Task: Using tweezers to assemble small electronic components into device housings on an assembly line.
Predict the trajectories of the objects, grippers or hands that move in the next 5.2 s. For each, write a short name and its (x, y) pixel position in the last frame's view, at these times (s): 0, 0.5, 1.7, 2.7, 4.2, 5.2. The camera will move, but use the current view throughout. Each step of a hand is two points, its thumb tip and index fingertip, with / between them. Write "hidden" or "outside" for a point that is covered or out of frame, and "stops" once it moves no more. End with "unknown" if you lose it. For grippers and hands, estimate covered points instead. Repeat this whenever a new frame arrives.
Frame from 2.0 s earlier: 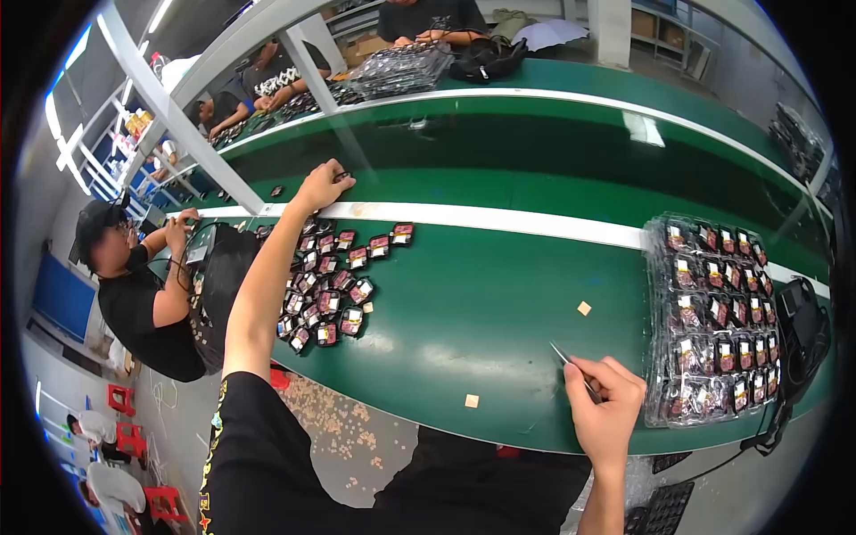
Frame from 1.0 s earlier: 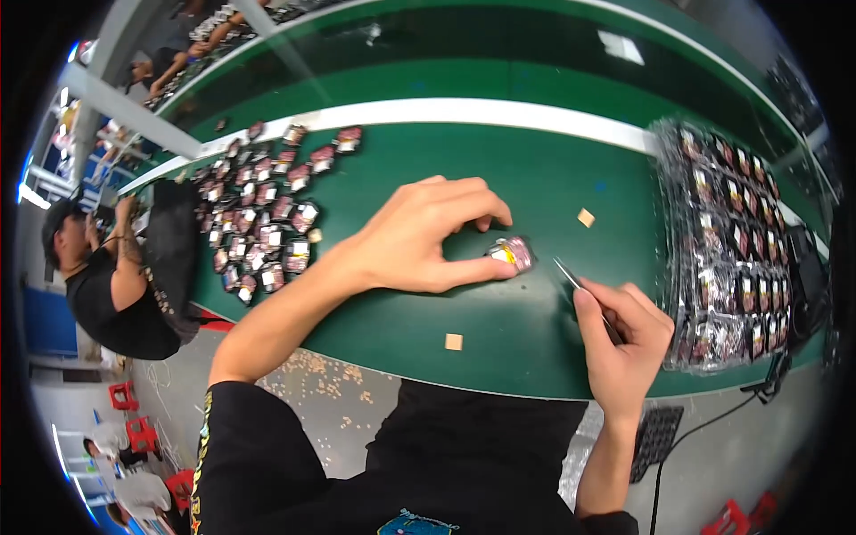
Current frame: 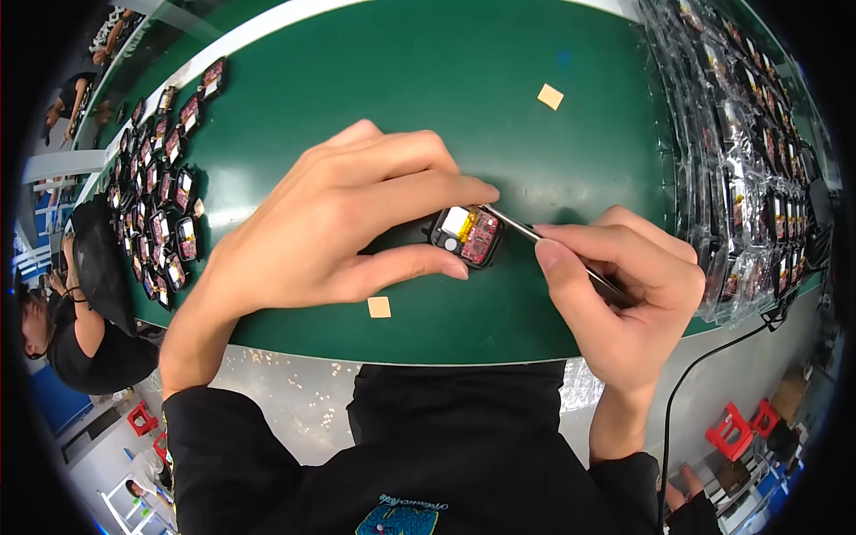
metal tweezers: (551, 250) (544, 247) (540, 251) (544, 262) (544, 229) (556, 231)
black watch housing with red circuit board: (467, 234) (463, 228) (449, 232) (453, 242) (766, 286) (766, 286)
left hand: (435, 282)/(473, 192) (432, 288)/(470, 184) (425, 294)/(450, 192) (437, 283)/(469, 219) unknown
right hand: (546, 249)/(551, 232) (539, 244)/(537, 223) (538, 250)/(531, 232) (531, 260)/(530, 239) (550, 219)/(549, 207) (544, 222)/(548, 207)

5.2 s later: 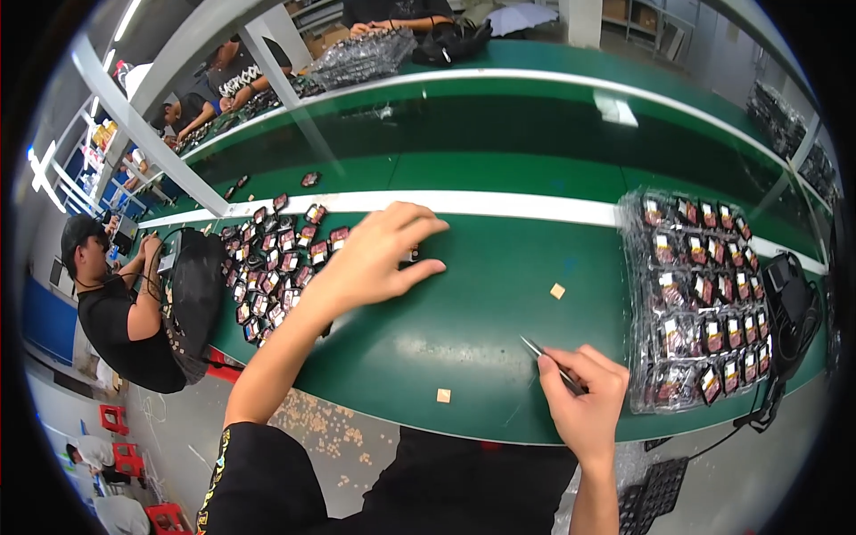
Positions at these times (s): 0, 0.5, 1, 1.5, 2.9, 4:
black watch housing with red circuit board: (408, 253) (450, 292) (497, 335) (505, 358) (498, 352) (496, 356)
left hand: (437, 267)/(443, 227) (454, 319)/(469, 277) (479, 361)/(506, 311) (482, 385)/(505, 336) (477, 379)/(500, 332) (472, 380)/(497, 340)

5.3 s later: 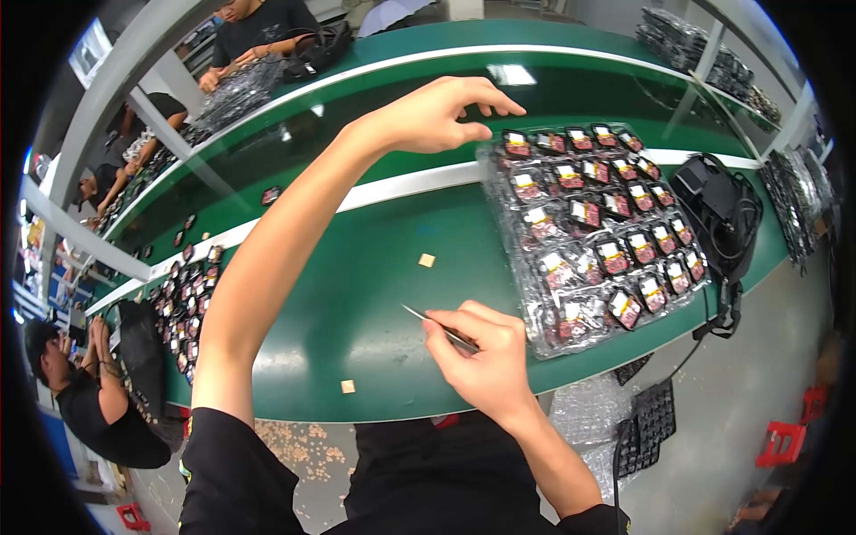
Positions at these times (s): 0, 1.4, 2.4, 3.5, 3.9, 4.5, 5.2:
metal tweezers: (440, 329) (448, 326) (428, 338) (434, 348) (435, 348) (451, 337) (436, 329)
black watch housing with red circuit board: (270, 195) (346, 306) (378, 329) (373, 336) (375, 337) (385, 336) (530, 178)
left hand: (484, 139)/(510, 119) (361, 336)/(370, 295) (376, 371)/(383, 315) (370, 378)/(380, 327) (369, 377)/(380, 327) (374, 365)/(386, 319) (511, 189)/(536, 163)
right hand: (434, 324)/(432, 311) (448, 328)/(447, 315) (432, 343)/(418, 326) (435, 349)/(421, 337) (435, 349)/(421, 337) (441, 334)/(437, 323) (430, 327)/(429, 318)

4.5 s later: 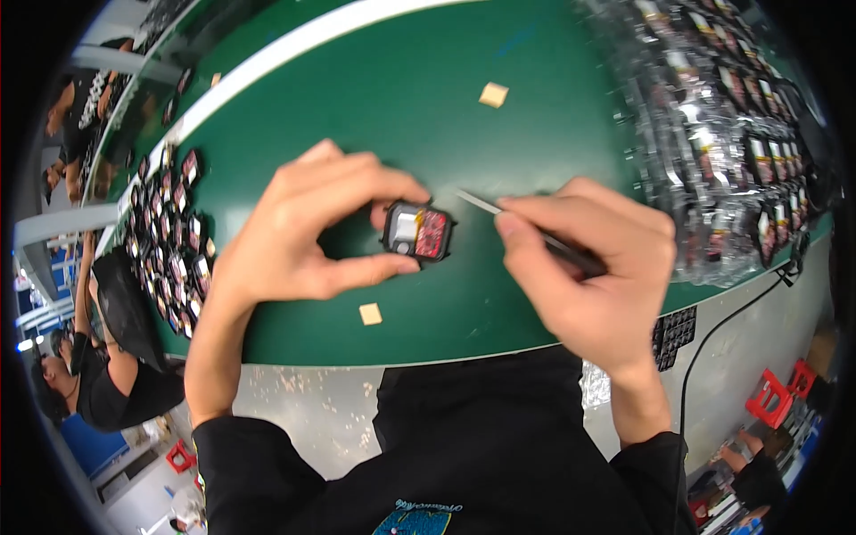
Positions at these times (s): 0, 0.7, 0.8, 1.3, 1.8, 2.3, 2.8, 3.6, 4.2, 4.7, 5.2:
metal tweezers: (530, 230) (506, 218) (508, 218) (510, 224) (511, 220) (526, 214) (524, 210) (508, 237) (503, 231) (503, 237) (499, 239)
black watch housing with red circuit board: (417, 231) (657, 7) (667, 15) stops
black watch housing with red circuit board: hidden (141, 51) (141, 51) (198, 66) (200, 76) (372, 174) (399, 193) (425, 225) (426, 217) (414, 234) (417, 233)
left hand: (399, 271)/(414, 199) (619, 14)/outside outside (212, 71)/(211, 56) (211, 82)/(215, 60) (399, 202)/(397, 133) (404, 231)/(411, 153) (407, 281)/(419, 191) (411, 272)/(415, 186) (391, 299)/(410, 201) (397, 291)/(415, 201)
right hand: (511, 224)/(507, 206) (498, 214)/(494, 199) (497, 214)/(494, 199) (497, 220)/(496, 201) (499, 214)/(498, 194) (515, 206)/(517, 188) (518, 211)/(518, 190) (503, 231)/(492, 215) (500, 230)/(485, 206) (498, 237)/(484, 223) (496, 239)/(485, 226)

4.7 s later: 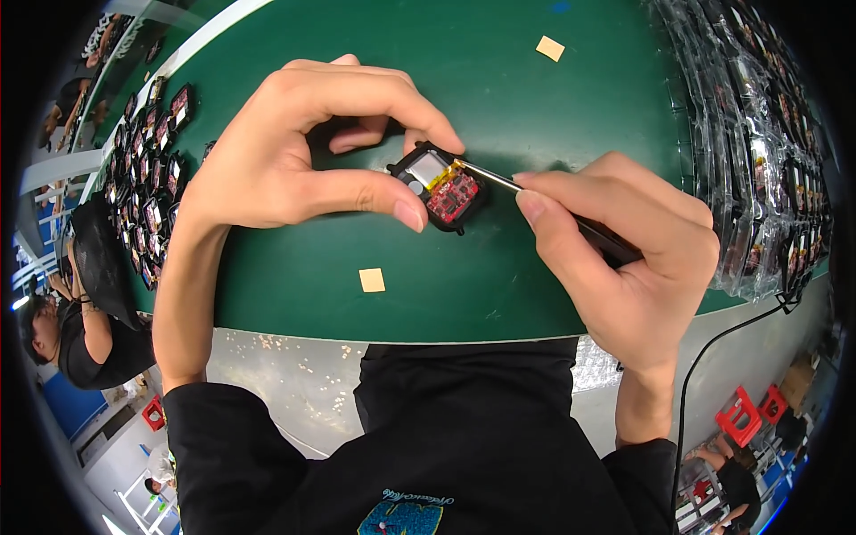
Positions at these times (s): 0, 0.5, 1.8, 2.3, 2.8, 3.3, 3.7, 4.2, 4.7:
metal tweezers: (548, 205) (541, 206) (542, 214) (546, 211) (540, 209) (537, 217) (569, 191) (543, 180) (539, 194)
black watch housing with red circuit board: (436, 186) (439, 186) (441, 187) (439, 186) (444, 188) (440, 195) (434, 176) (767, 91) (770, 100)
left hand: (403, 261)/(439, 145) (409, 252)/(445, 147) (407, 246)/(443, 152) (406, 252)/(439, 145) (412, 254)/(441, 148) (405, 254)/(439, 153) (411, 203)/(434, 131) (730, 92)/(764, 68) outside
right hand: (540, 204)/(530, 184) (536, 205)/(528, 188) (537, 208)/(527, 189) (540, 208)/(531, 190) (534, 204)/(524, 187) (536, 211)/(528, 197) (558, 180)/(557, 169) (538, 182)/(537, 175) (532, 189)/(527, 176)

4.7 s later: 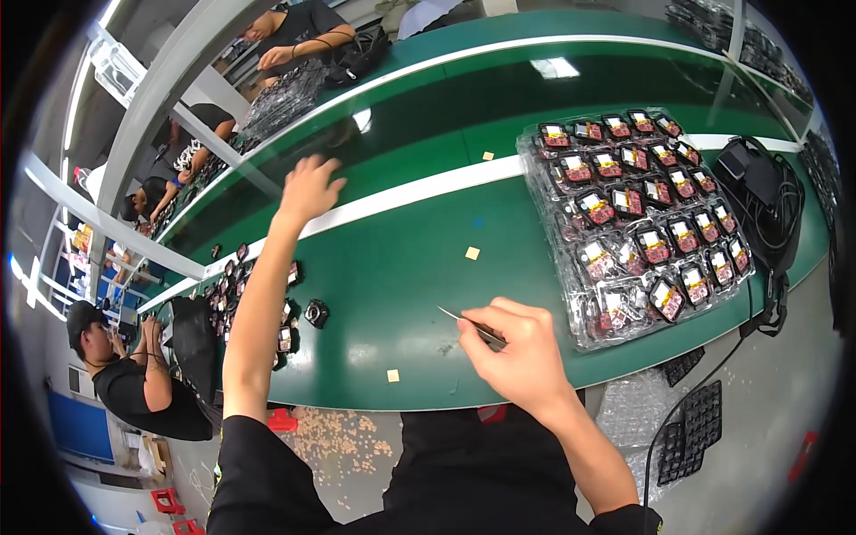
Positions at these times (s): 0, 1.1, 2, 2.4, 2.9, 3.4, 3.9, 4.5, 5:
metal tweezers: (472, 326) (491, 316) (483, 323) (479, 326) (482, 330) (480, 333) (488, 321) (473, 316) (477, 325)
black watch housing with red circuit board: hidden (431, 304) (431, 313) (427, 319) (426, 322) (427, 324) (434, 319) (599, 268) (618, 252)
left hand: (338, 180)/(335, 163) (430, 329)/(439, 287) (427, 348)/(437, 296) (420, 352)/(435, 300) (419, 355)/(436, 308) (419, 355)/(436, 310) (424, 345)/(434, 301) (568, 288)/(602, 243) (352, 282)/(346, 251)
right hand: (467, 324)/(466, 319) (487, 313)/(487, 305) (483, 325)/(476, 309) (479, 326)/(469, 312) (478, 331)/(471, 321) (477, 333)/(468, 321) (483, 316)/(481, 307) (467, 316)/(472, 312) (473, 322)/(474, 316)

